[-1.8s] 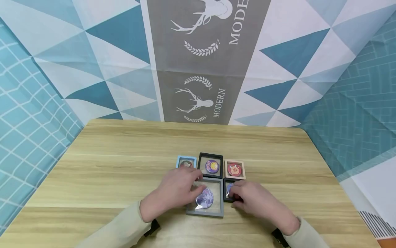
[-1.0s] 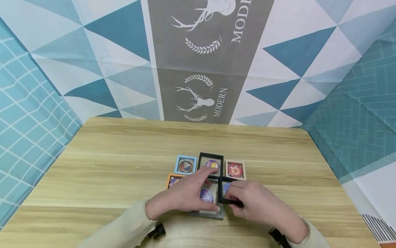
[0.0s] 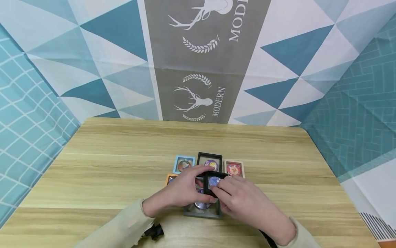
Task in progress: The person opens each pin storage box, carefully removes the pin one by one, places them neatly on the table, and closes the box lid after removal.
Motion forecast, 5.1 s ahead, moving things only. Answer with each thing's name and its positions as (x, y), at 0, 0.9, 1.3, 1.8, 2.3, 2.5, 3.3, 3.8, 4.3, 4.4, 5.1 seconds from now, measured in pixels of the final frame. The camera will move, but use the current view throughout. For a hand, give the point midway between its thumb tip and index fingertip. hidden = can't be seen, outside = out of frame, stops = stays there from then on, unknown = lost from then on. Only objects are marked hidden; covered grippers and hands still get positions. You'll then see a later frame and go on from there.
small black pin box: (216, 185) (216, 185) (219, 184) (215, 178) (215, 178) (215, 180) (206, 174) (206, 175) (206, 173) (206, 172) (210, 177)
small blue round pin: (215, 183) (217, 184) (219, 187) (215, 179) (214, 179) (217, 180) (194, 241) (191, 241) stops
left hand: (212, 184) (212, 187) (212, 186) (209, 182) (209, 182) (208, 182) (197, 177) (198, 179) (198, 178) (198, 177) (201, 182)
right hand: (214, 196) (222, 186) (226, 175) (211, 185) (211, 184) (215, 181) outside outside (198, 225) (203, 214) (220, 165)

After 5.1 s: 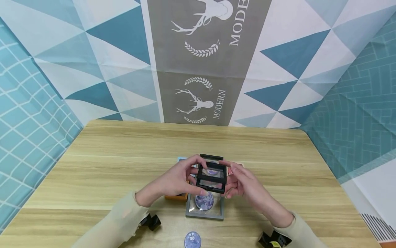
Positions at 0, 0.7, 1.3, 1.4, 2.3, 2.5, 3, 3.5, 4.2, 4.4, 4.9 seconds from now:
small black pin box: (212, 177) (214, 173) (217, 179) (221, 183) (237, 197) (236, 197) stops
large gray pin box: (205, 200) (205, 200) (205, 200) (205, 200) (205, 200) (205, 200) (206, 198) (207, 203) (212, 176) (214, 174) (214, 170)
large purple and white pin: (204, 200) (204, 200) (204, 200) (204, 200) (204, 200) (204, 200) (204, 199) (206, 203) (211, 178) (211, 175) (211, 171)
left hand: (203, 182) (202, 165) (205, 173) (206, 177) (201, 181) (200, 188) (197, 204) (196, 211) (201, 186) (202, 181) (201, 178)
right hand: (221, 165) (220, 170) (220, 174) (222, 177) (240, 193) (239, 192) (238, 182) (237, 180) (227, 171) (221, 172) (222, 170)

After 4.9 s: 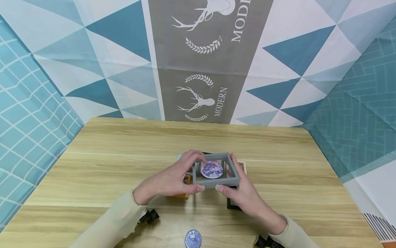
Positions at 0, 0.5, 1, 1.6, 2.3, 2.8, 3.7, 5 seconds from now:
large gray pin box: (215, 169) (214, 169) (210, 172) (207, 174) (213, 184) (207, 176) (205, 176) (214, 178)
large purple and white pin: (212, 170) (210, 169) (208, 174) (205, 179) (212, 191) (218, 189) (212, 239) (211, 239)
left hand: (202, 177) (202, 177) (199, 162) (194, 155) (202, 165) (194, 157) (194, 158) (200, 185)
right hand: (223, 168) (221, 170) (213, 174) (215, 177) (208, 192) (218, 189) (208, 236) (226, 169)

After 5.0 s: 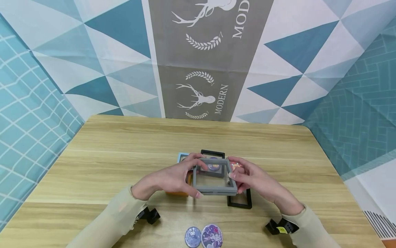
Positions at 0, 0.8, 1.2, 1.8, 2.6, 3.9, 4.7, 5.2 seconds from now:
large gray pin box: (214, 176) (211, 180) (210, 182) (206, 193) (209, 193) stops
orange pin box: (179, 189) (179, 189) (179, 189) (179, 189) (179, 189) (179, 183) (208, 172) (215, 171)
purple pin with yellow character: (179, 185) (179, 185) (179, 185) (179, 185) (179, 185) (178, 183) (207, 172) (214, 170)
left hand: (201, 183) (195, 168) (194, 171) (194, 179) (197, 175) (167, 188) (196, 175) (206, 174)
right hand: (227, 167) (224, 173) (223, 176) (225, 181) (224, 183) (224, 182) (219, 169) (216, 171)

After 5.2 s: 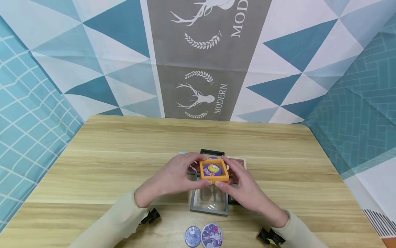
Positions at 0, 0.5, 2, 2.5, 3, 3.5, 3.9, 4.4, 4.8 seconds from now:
orange pin box: (213, 170) (215, 170) (208, 173) (212, 178) (212, 178) (208, 174) (205, 171) (205, 173) (205, 177)
purple pin with yellow character: (212, 169) (213, 170) (207, 176) (210, 181) (212, 181) (217, 183) (227, 217) (231, 232) (231, 230)
left hand: (206, 173) (206, 173) (200, 163) (203, 167) (204, 169) (201, 165) (199, 162) (200, 165) (201, 167)
right hand: (216, 170) (217, 171) (213, 176) (208, 184) (212, 184) (220, 181) (224, 212) (226, 226) (227, 210)

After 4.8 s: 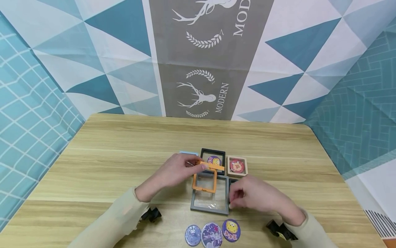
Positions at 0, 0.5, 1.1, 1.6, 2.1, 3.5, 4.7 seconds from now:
orange pin box: (206, 176) (212, 181) (216, 176) (216, 174) (215, 176) (183, 183) (187, 198)
beige box with red pin: (237, 165) (237, 165) (237, 165) (237, 165) (237, 165) (237, 166) (222, 176)
left hand: (202, 166) (205, 169) (207, 175) (207, 166) (205, 171) (179, 177) (212, 177)
right hand: (228, 210) (222, 165) (221, 168) (221, 167) (220, 169) (242, 163) (230, 172)

